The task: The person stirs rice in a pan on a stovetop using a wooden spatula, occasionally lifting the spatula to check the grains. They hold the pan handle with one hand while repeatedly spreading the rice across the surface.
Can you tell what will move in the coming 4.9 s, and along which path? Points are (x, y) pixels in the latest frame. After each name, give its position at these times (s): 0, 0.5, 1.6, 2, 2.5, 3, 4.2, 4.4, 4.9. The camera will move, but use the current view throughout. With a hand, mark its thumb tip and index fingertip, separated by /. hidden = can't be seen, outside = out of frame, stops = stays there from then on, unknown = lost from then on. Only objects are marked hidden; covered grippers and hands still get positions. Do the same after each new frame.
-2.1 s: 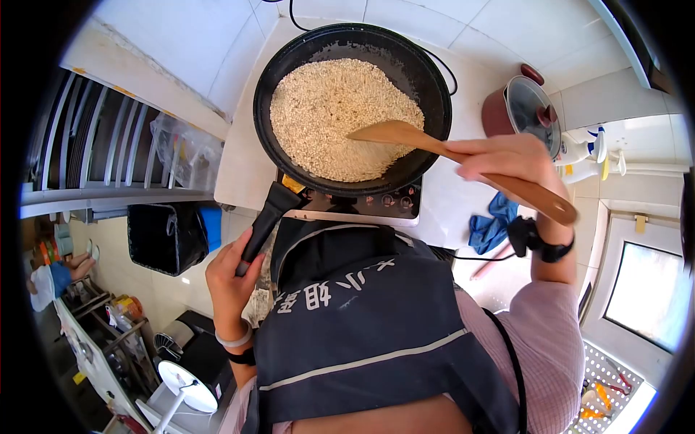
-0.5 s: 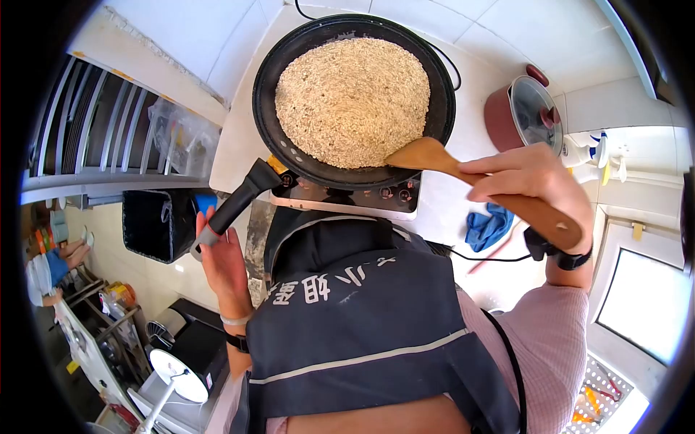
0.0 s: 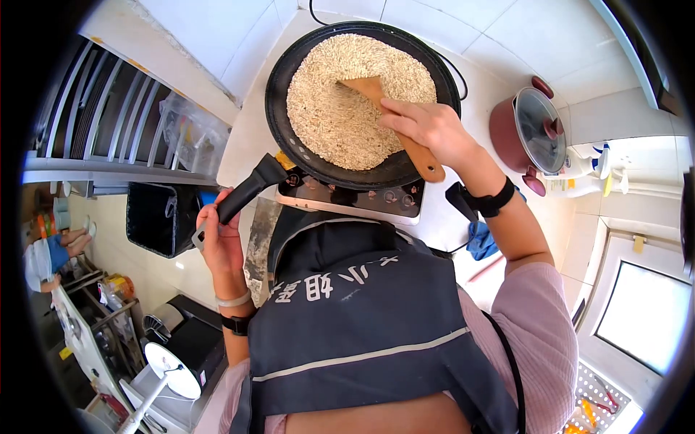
wooden spatula: (394, 117) (405, 144) (458, 104) (489, 100) (410, 96) (404, 147) (441, 118) (470, 97) (452, 148)
right hand: (401, 130)/(387, 117) (412, 154)/(406, 145) (468, 99)/(467, 90) (491, 90)/(490, 87) (421, 100)/(414, 95) (411, 158)/(408, 147) (435, 122)/(435, 112) (466, 98)/(468, 87) (461, 164)/(458, 153)

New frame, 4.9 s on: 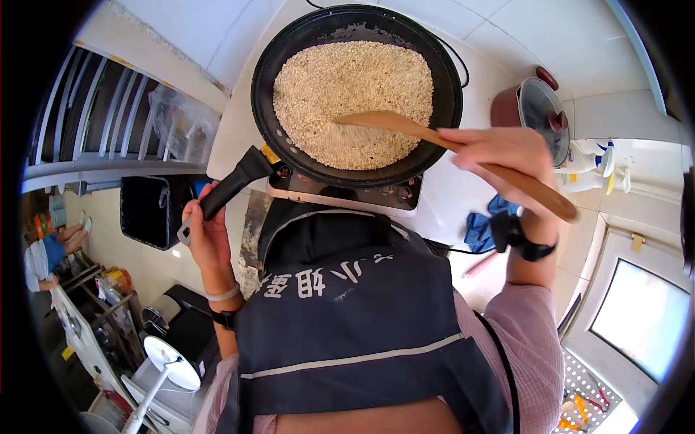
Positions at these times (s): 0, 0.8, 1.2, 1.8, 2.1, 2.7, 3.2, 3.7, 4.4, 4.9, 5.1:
wooden spatula: (454, 146) (492, 101) (468, 73) (433, 156) (398, 117) (374, 88) (445, 165) (493, 100) (397, 75) (485, 181) (452, 160)
right hand: (464, 165)/(460, 152) (495, 102)/(494, 94) (466, 61)/(463, 58) (437, 173)/(433, 160) (402, 115)/(398, 107) (380, 102)/(368, 93) (459, 175)/(454, 165) (507, 99)/(504, 90) (408, 83)/(399, 76) (508, 204)/(496, 191) (456, 172)/(446, 161)

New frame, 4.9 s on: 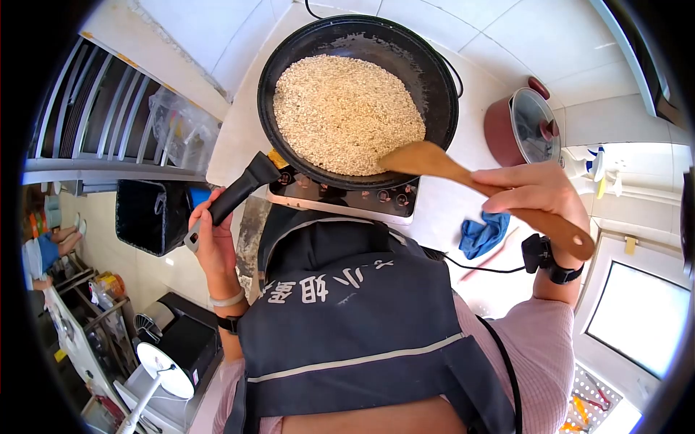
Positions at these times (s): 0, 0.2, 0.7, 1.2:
wooden spatula: (483, 184) (453, 167) (504, 118) (415, 84)
right hand: (505, 205)/(494, 194) (457, 177)/(447, 167) (512, 109)/(511, 105) (410, 86)/(404, 77)

